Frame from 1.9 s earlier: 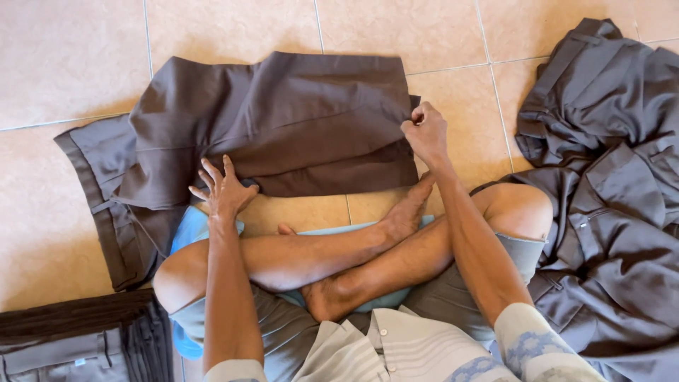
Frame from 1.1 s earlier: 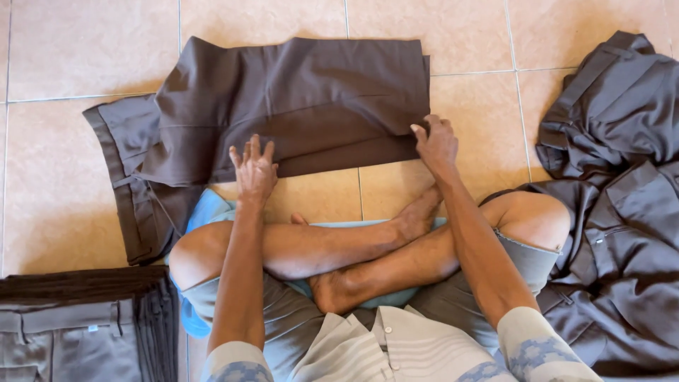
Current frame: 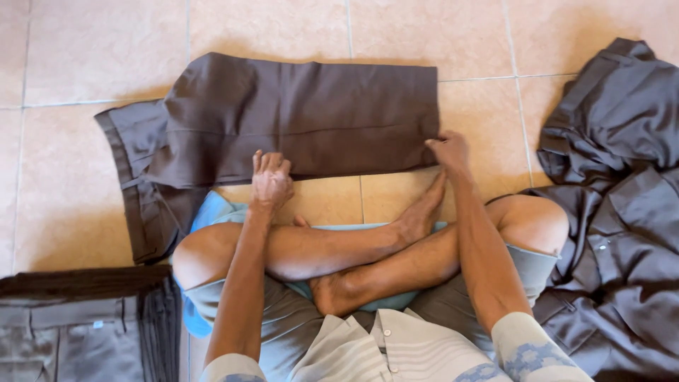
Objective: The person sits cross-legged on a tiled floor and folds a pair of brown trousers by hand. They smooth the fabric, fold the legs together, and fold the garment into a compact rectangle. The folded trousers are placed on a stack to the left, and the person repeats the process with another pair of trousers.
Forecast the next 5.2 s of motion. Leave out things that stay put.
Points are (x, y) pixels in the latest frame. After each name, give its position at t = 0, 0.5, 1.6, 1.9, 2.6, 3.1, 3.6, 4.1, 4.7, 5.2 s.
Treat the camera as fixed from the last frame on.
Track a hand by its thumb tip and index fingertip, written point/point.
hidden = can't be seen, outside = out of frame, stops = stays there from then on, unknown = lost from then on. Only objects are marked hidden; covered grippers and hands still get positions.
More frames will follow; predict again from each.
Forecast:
brown trousers: (276, 127) (288, 128) (262, 132) (256, 136) (297, 137) (297, 142) (283, 143) (276, 143) (265, 144) (265, 143)
left hand: (285, 180)/(285, 173) (272, 177)/(263, 162) (325, 195)/(326, 167) (325, 195)/(324, 172) (306, 177)/(281, 151) (301, 177)/(286, 153) (296, 176)/(269, 153) (308, 162)/(291, 157) (300, 167)/(294, 169) (300, 169)/(294, 169)
right hand: (427, 142)/(432, 140) (458, 133)/(465, 135) (375, 118)/(379, 107) (387, 133)/(404, 133) (432, 134)/(448, 121) (432, 140)/(434, 135) (438, 122)/(449, 120) (430, 126)/(436, 139) (410, 135)/(423, 136) (414, 136)/(420, 132)

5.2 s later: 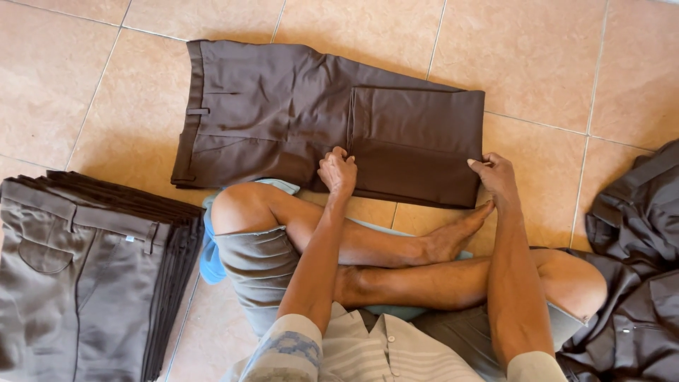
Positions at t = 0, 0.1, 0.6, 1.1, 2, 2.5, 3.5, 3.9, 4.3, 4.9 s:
brown trousers: (327, 125) (328, 125) (288, 120) (340, 120) (317, 122) (374, 126) (370, 124) stops
left hand: (351, 159)/(345, 158) (352, 159)/(345, 157) (349, 136)/(336, 145) (400, 159)/(392, 153) (258, 128)/(256, 130) (321, 134)/(314, 130) (343, 148)/(315, 122) (344, 146)/(316, 120) (342, 145)/(313, 119) (312, 142)/(280, 132)
right hand: (470, 163)/(477, 161) (474, 158)/(479, 157) (371, 151)/(372, 142) (447, 175)/(453, 174) (386, 155)/(390, 159) (444, 165)/(450, 172) (363, 136)/(379, 114) (429, 109)/(447, 95) (386, 177)/(402, 146) (399, 176)/(424, 152)

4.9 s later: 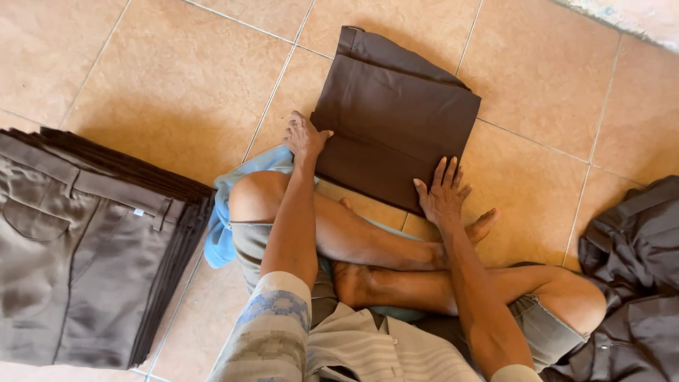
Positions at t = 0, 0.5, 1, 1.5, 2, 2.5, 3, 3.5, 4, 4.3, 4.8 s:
brown trousers: (395, 119) (395, 123) (412, 131) (397, 99) (392, 119) (401, 123) (413, 122) (422, 134) (419, 129) (419, 126) (399, 121)
left hand: (331, 134)/(300, 119) (337, 143)/(324, 130) (387, 197)/(381, 191) (384, 199)/(376, 164) (352, 167)/(345, 155) (329, 145)/(313, 140) (363, 173)/(349, 166) (337, 101)/(325, 99) (320, 92)/(319, 90) (361, 143)/(325, 122) (330, 129)/(317, 98)
right hand: (417, 179)/(443, 159) (396, 151)/(413, 141) (371, 145)/(381, 129) (440, 103)/(446, 75) (437, 177)/(448, 181) (469, 178)/(470, 181) (474, 169)/(500, 154) (411, 175)/(436, 157) (411, 174)/(435, 156) (410, 171)/(435, 155) (409, 180)/(415, 173)

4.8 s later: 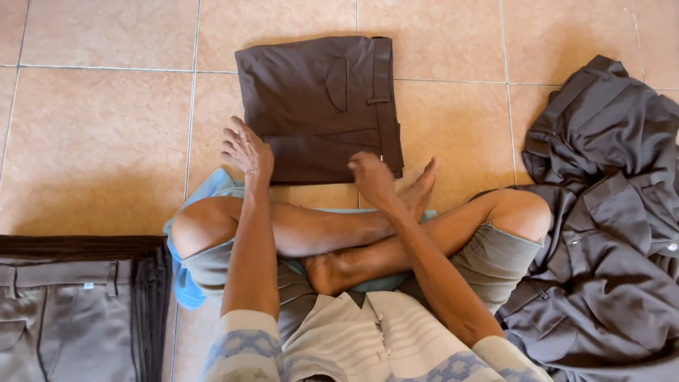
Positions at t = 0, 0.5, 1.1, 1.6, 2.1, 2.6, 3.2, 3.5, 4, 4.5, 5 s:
brown trousers: (320, 110) (324, 109) (325, 114) (325, 112) (324, 109) (324, 110) (333, 112) (334, 109) (313, 112) (315, 110) (328, 118)
left hand: (260, 142)/(234, 117) (315, 156)/(271, 131) (317, 154)/(272, 132) (311, 154)/(269, 131) (298, 140)/(270, 135) (272, 103)/(254, 91) (277, 96)/(253, 79) (288, 157)/(261, 140) (286, 145)/(252, 127) (311, 147)/(269, 129) (311, 144)/(271, 123)
right hand: (352, 162)/(355, 153) (400, 136)/(407, 136) (371, 136)/(385, 116) (367, 149)/(383, 123) (353, 139)/(356, 115) (279, 192)/(274, 188) (287, 196)/(281, 188) (291, 197)/(282, 184) (380, 145)/(402, 137) (384, 122)/(404, 117) (378, 142)/(403, 125)

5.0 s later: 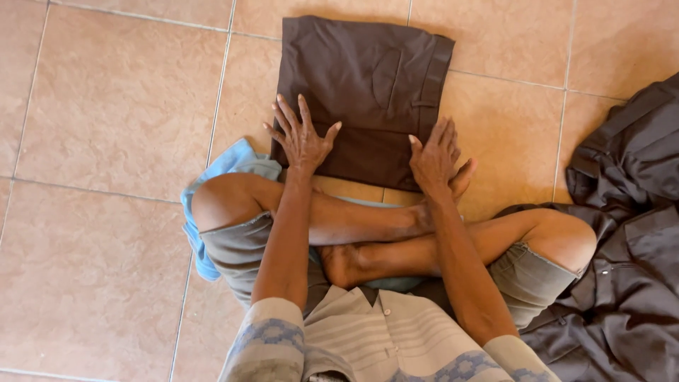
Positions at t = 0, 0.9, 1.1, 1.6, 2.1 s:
left hand: (340, 128)/(302, 99) (292, 118)/(275, 117) (290, 109)/(274, 111) (302, 104)/(276, 103) (302, 113)/(281, 103)
right hand: (413, 137)/(443, 121) (427, 125)/(443, 132) (431, 117)/(445, 129) (418, 113)/(441, 126) (421, 114)/(434, 108)

